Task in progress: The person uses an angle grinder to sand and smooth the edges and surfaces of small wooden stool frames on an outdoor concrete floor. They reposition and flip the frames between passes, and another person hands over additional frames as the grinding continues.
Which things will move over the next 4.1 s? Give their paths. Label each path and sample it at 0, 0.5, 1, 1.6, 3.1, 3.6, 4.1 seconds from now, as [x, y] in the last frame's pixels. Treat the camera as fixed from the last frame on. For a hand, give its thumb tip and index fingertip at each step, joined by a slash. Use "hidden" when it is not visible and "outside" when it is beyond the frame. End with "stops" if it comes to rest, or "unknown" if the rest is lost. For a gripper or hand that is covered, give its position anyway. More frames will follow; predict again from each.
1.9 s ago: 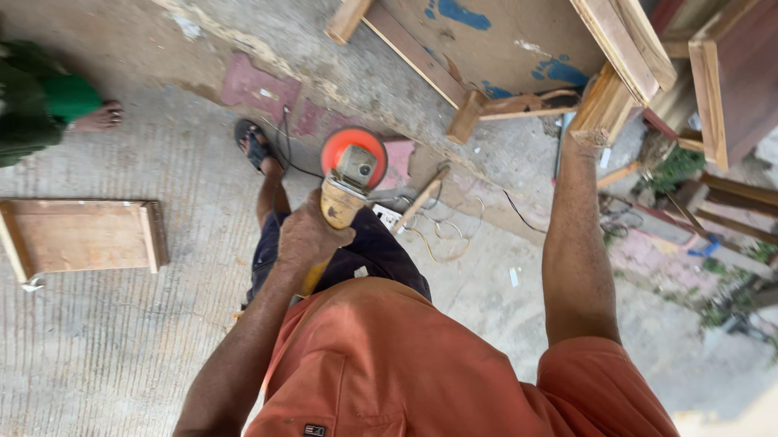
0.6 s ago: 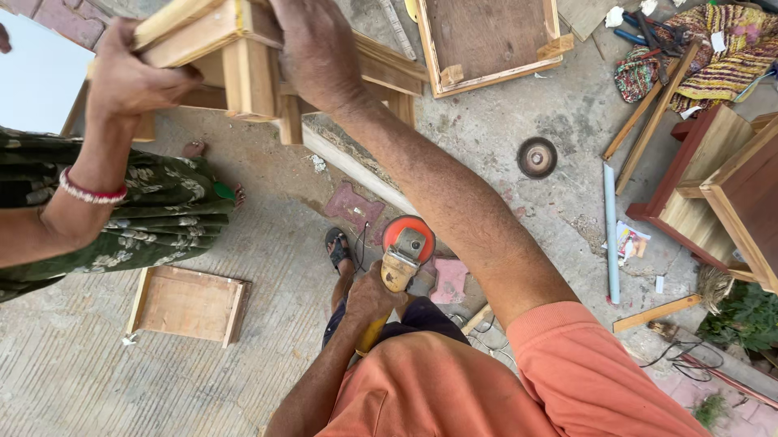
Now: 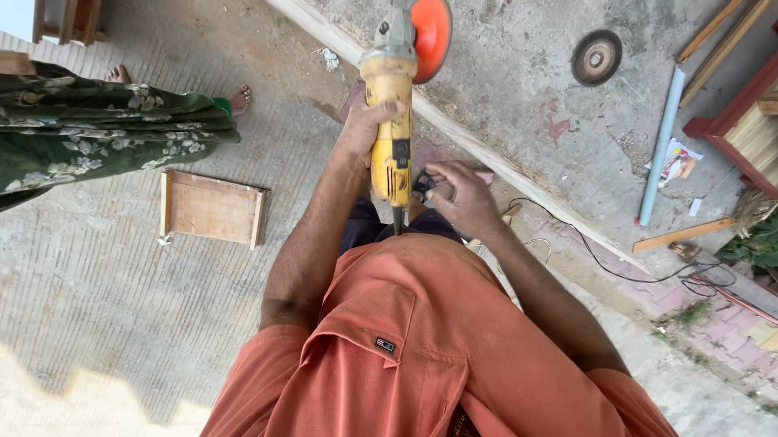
yellow angle grinder: [390, 97] [397, 79] [435, 84] [571, 131] [608, 141] stops
left hand: [401, 108]/[404, 97] [398, 72]/[414, 77] [441, 86]/[445, 76] [558, 153]/[542, 135] [398, 192]/[378, 183] [348, 185]/[327, 171] [256, 206]/[234, 202]
right hand: [422, 191]/[424, 160] [397, 191]/[433, 135] [462, 185]/[425, 149] [527, 171]/[537, 162] [518, 156]/[521, 135] [470, 168]/[467, 149] [406, 146]/[403, 127]

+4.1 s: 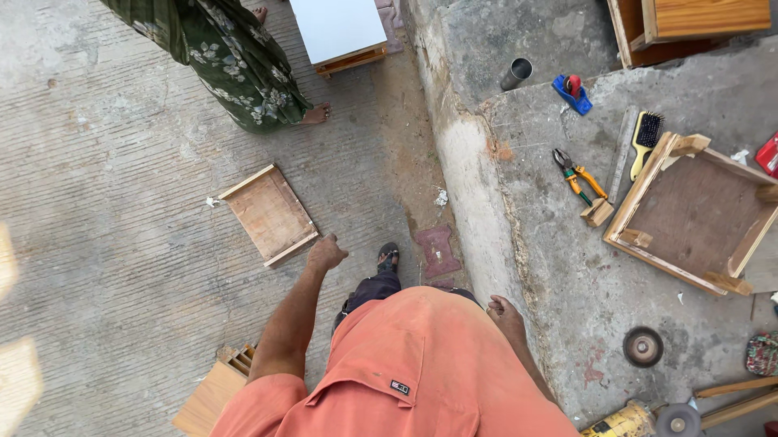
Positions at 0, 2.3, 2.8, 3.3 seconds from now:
wooden stool frame with black lettering: hidden [346, 12] [336, 14] [406, 62]
left hand: [352, 253]/[336, 237] [250, 11]/[244, 20] [252, 4]/outside [272, 62]/[277, 62]

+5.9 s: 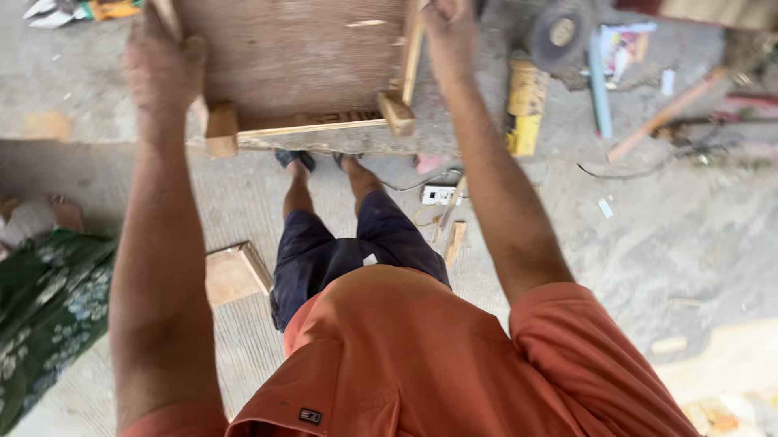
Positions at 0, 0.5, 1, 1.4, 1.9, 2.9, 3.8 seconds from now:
yellow angle grinder: [528, 92] [523, 88] [514, 109] [353, 167] [90, 315] [79, 307] [240, 222]
wooden stool frame with black lettering: [310, 51] [295, 33] [283, 6] [283, 6] [283, 6] [283, 6] outside
left hand: [188, 35]/outside [193, 49]/[138, 7] [276, 163]/[244, 138] [356, 185]/[352, 135] [134, 279]/[127, 218] [82, 289]/[100, 223] [250, 223]/[240, 204]
right hand: outside [501, 99]/[559, 70] [490, 120]/[514, 98] [349, 200]/[344, 150] [207, 322]/[147, 258] [246, 299]/[209, 252] outside

